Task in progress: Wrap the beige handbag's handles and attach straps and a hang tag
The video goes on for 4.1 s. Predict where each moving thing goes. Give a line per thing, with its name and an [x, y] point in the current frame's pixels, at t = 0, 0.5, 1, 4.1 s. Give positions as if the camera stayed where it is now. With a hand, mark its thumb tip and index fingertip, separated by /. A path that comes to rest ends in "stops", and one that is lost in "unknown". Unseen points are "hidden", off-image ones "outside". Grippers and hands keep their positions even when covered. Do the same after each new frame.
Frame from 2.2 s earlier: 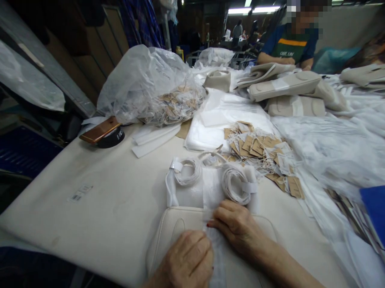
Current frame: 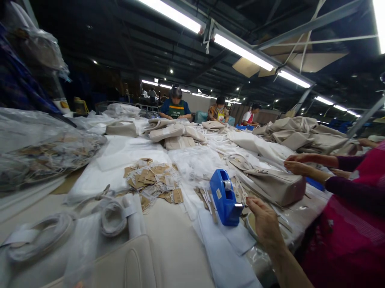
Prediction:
piece of clear tape: [244, 202] [245, 215] hidden hidden
right hand: [244, 199]/[244, 201] [243, 218]/[246, 225] [148, 267]/[162, 273] [118, 266]/[117, 287]

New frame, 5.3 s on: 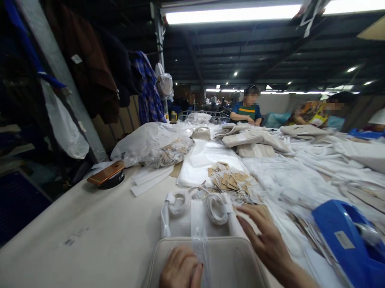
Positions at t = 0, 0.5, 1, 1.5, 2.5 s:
right hand: [236, 219]/[231, 213] [218, 193]/[217, 197] [217, 190]/[219, 199] [215, 189]/[221, 197] [216, 190]/[222, 197]

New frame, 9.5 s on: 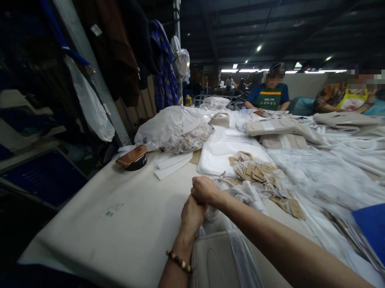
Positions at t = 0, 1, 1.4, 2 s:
beige handbag with coiled straps: [232, 256] [240, 257] [273, 226] [248, 250]
left hand: [204, 199]/[200, 198] [198, 211]/[198, 215] unknown
right hand: [189, 188]/[193, 186] [192, 187]/[193, 186] [196, 187]/[195, 181] [294, 235]/[278, 222]

